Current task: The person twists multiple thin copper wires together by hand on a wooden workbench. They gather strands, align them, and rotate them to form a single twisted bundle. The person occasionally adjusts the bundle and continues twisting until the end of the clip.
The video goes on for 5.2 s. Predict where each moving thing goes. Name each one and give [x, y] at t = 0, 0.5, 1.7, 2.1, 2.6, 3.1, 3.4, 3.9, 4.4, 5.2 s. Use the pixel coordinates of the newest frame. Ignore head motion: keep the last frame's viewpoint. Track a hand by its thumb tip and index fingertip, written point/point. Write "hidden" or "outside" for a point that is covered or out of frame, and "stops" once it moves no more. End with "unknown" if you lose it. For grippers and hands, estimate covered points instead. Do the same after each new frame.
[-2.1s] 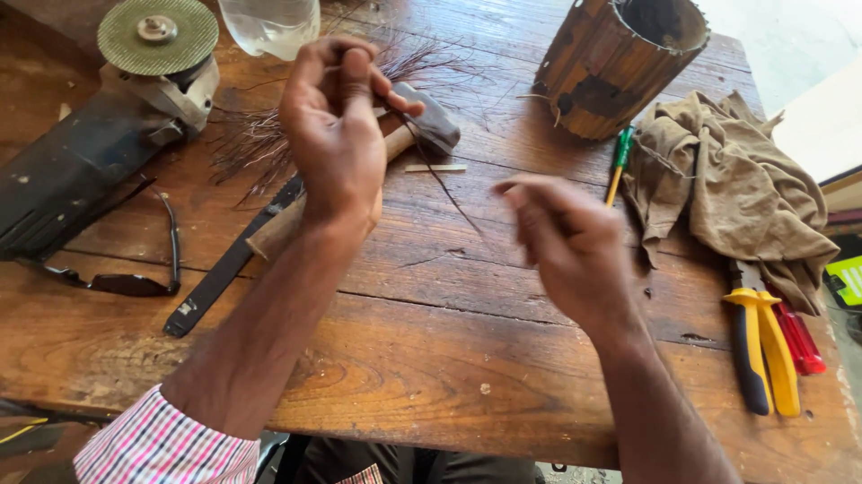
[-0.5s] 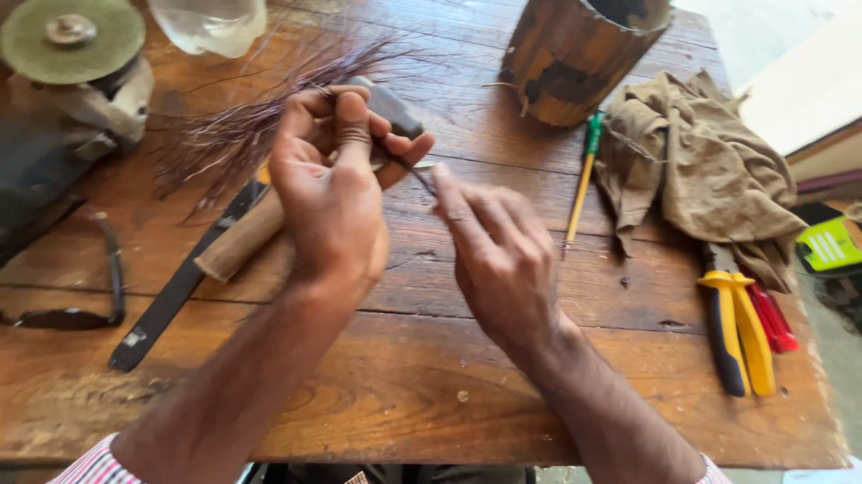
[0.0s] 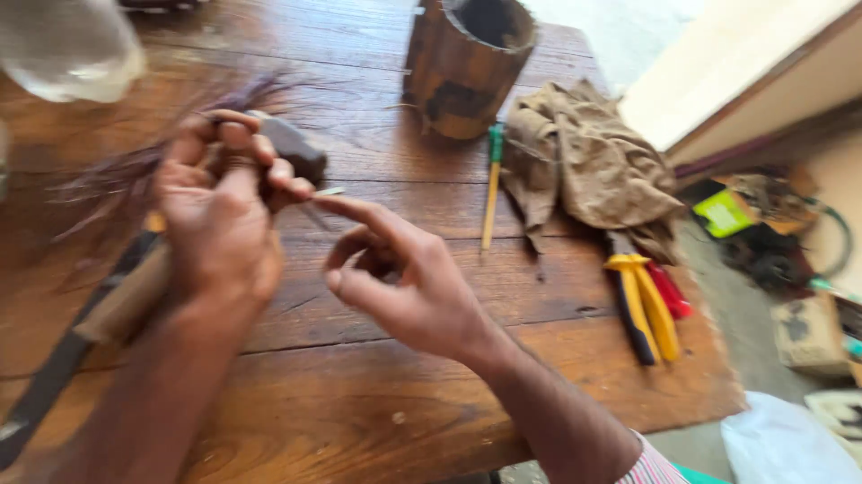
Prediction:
twisted copper wire bundle: [310, 211] [342, 223] [331, 218] [286, 209] [285, 197] [267, 201] [249, 195] [264, 206] [276, 196] [310, 163]
left hand: [244, 118]/[258, 124] [266, 127]/[280, 127] [220, 120]/[237, 119] [156, 89]/[174, 96] [117, 74]/[141, 73] [101, 76]/[110, 79] [98, 83]/[105, 84] [105, 78]/[123, 73] [113, 89]/[141, 76] [270, 117]/[284, 117]
right hand: [339, 277]/[331, 204] [366, 234]/[346, 242] [361, 236]/[357, 219] [346, 257]/[343, 232] [363, 242]/[356, 231] [350, 258]/[343, 259] [351, 243]/[358, 230] [370, 236]/[353, 259] [383, 236]/[384, 208] [401, 212]/[405, 187]

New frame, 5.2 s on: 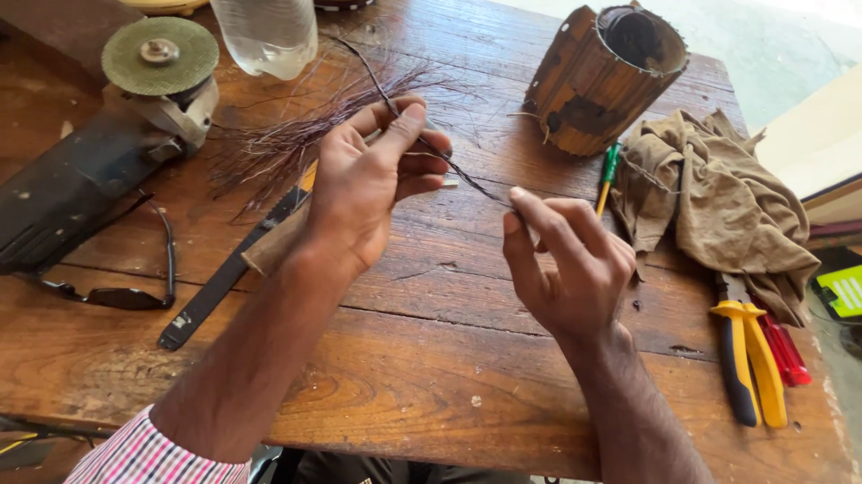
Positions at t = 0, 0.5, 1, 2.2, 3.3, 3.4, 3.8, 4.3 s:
twisted copper wire bundle: [438, 153] [443, 164] [438, 165] [428, 186] [458, 139] [455, 133] [413, 172] [436, 170]
left hand: [413, 108]/[422, 109] [412, 108]/[428, 99] [400, 101]/[412, 88] [394, 109]/[408, 104] [344, 42]/[376, 48] [367, 49]/[388, 59] [347, 62]/[408, 91] [337, 52]/[393, 74]
right hand: [511, 212]/[520, 190] [503, 217]/[500, 214] [486, 219]/[501, 197] [468, 230]/[494, 188] [490, 228]/[472, 241] [495, 223]/[477, 232] [465, 243]/[461, 243] [502, 219]/[492, 244]

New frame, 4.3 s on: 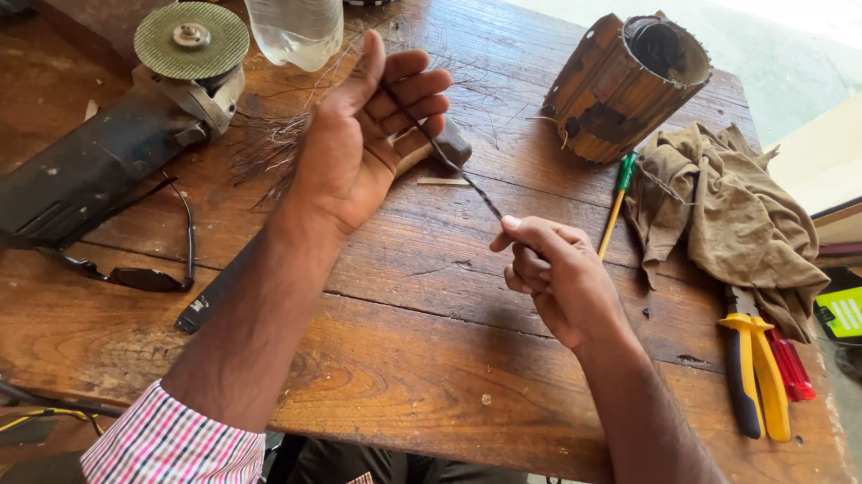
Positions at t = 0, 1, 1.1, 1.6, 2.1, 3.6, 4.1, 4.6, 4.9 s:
twisted copper wire bundle: [455, 168] [500, 123] [493, 123] [484, 126] [479, 131] [540, 129] [568, 155] [582, 136] [609, 150]
few thin loose copper strands: hidden hidden hidden hidden hidden hidden [542, 54] [535, 210] [544, 212]
left hand: [367, 46]/[419, 71] [361, 117]/[348, 106] [351, 107]/[343, 111] [345, 80]/[333, 75] [357, 70]/[354, 67] [393, 128]/[387, 127] [463, 110]/[468, 87] [528, 207]/[538, 205] [531, 233]/[542, 238]
right hand: [516, 221]/[505, 245] [548, 199]/[530, 215] [543, 201]/[527, 215] [535, 204]/[522, 216] [530, 206]/[516, 212] [543, 198]/[523, 190] [547, 208]/[536, 199] [558, 199]/[534, 183] [577, 191]/[552, 188]

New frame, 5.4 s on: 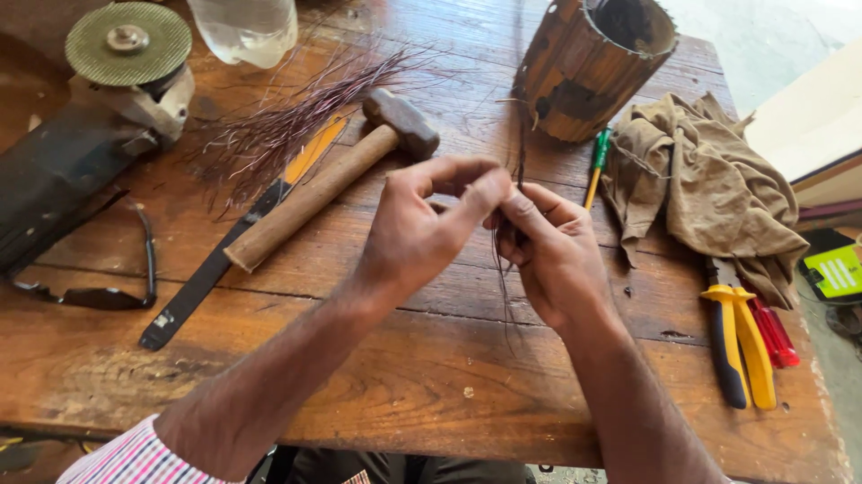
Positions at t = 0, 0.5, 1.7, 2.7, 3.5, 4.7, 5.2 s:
twisted copper wire bundle: [521, 148] [477, 142] [461, 155] [455, 154] [460, 155] stops
few thin loose copper strands: [498, 249] [468, 219] [459, 180] [457, 184] stops
left hand: [500, 182]/[502, 165] [482, 175]/[487, 187] [440, 147]/[411, 98] [411, 120]/[405, 97] [406, 119]/[367, 72] [391, 107]/[374, 66] [386, 101]/[374, 87]
right hand: [511, 192]/[490, 199] [490, 203]/[461, 218] [477, 213]/[459, 203] [477, 212]/[453, 208] [482, 208]/[457, 210] stops

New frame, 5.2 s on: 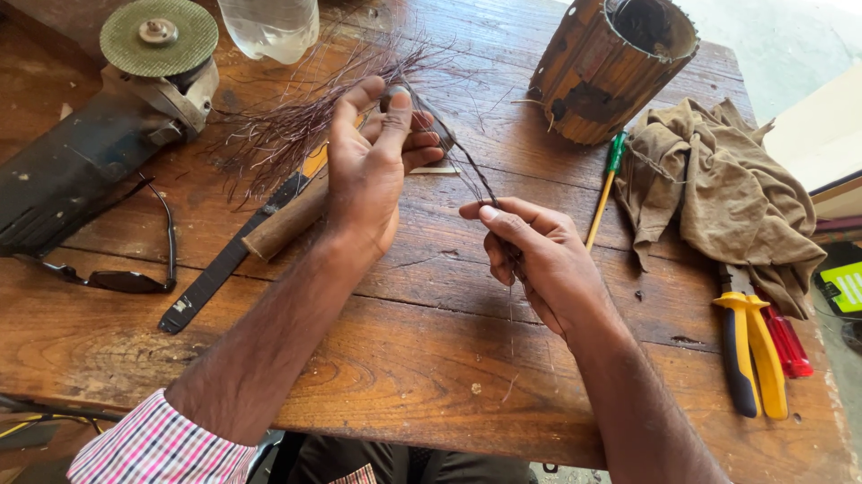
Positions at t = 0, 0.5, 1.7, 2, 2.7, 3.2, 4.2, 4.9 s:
twisted copper wire bundle: [470, 160] [480, 157] [464, 174] [468, 171] [428, 198] [431, 210] [439, 208] [452, 192]
few thin loose copper strands: [469, 186] [479, 183] [461, 204] [464, 195] hidden hidden hidden hidden
left hand: [404, 99]/[391, 85] [445, 128]/[459, 128] [402, 108]/[412, 111] [394, 108]/[403, 112] [381, 105]/[391, 109] [394, 107]/[402, 104] [388, 111]/[397, 103] [405, 96]/[425, 103]
right hand: [489, 211]/[466, 213] [495, 208]/[472, 208] [479, 231]/[457, 235] [485, 218]/[459, 217] [445, 243]/[445, 208] [463, 237]/[447, 231] [462, 227]/[460, 217] [477, 225]/[473, 233]

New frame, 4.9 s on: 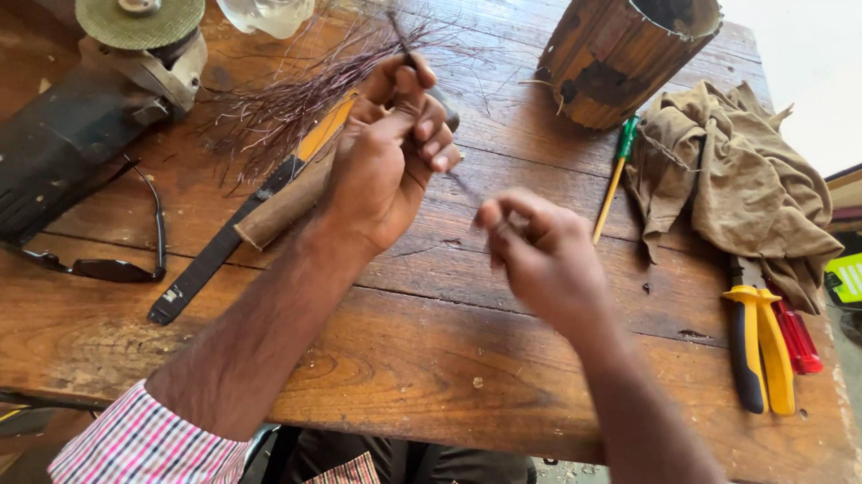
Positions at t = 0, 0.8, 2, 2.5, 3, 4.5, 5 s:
twisted copper wire bundle: [455, 177] [470, 165] [497, 140] [498, 146] [491, 148] [492, 152] [499, 152]
left hand: [406, 75]/[428, 82] [405, 61]/[425, 66] [446, 90]/[454, 71] [445, 102]/[441, 85] [435, 82]/[434, 75] [389, 57]/[417, 85] [379, 44]/[415, 68]
right hand: [481, 213]/[476, 221] [509, 202]/[497, 238] [519, 184]/[523, 173] [537, 181]/[527, 189] [501, 194]/[505, 189] [522, 197]/[500, 193] [537, 189]/[514, 190]

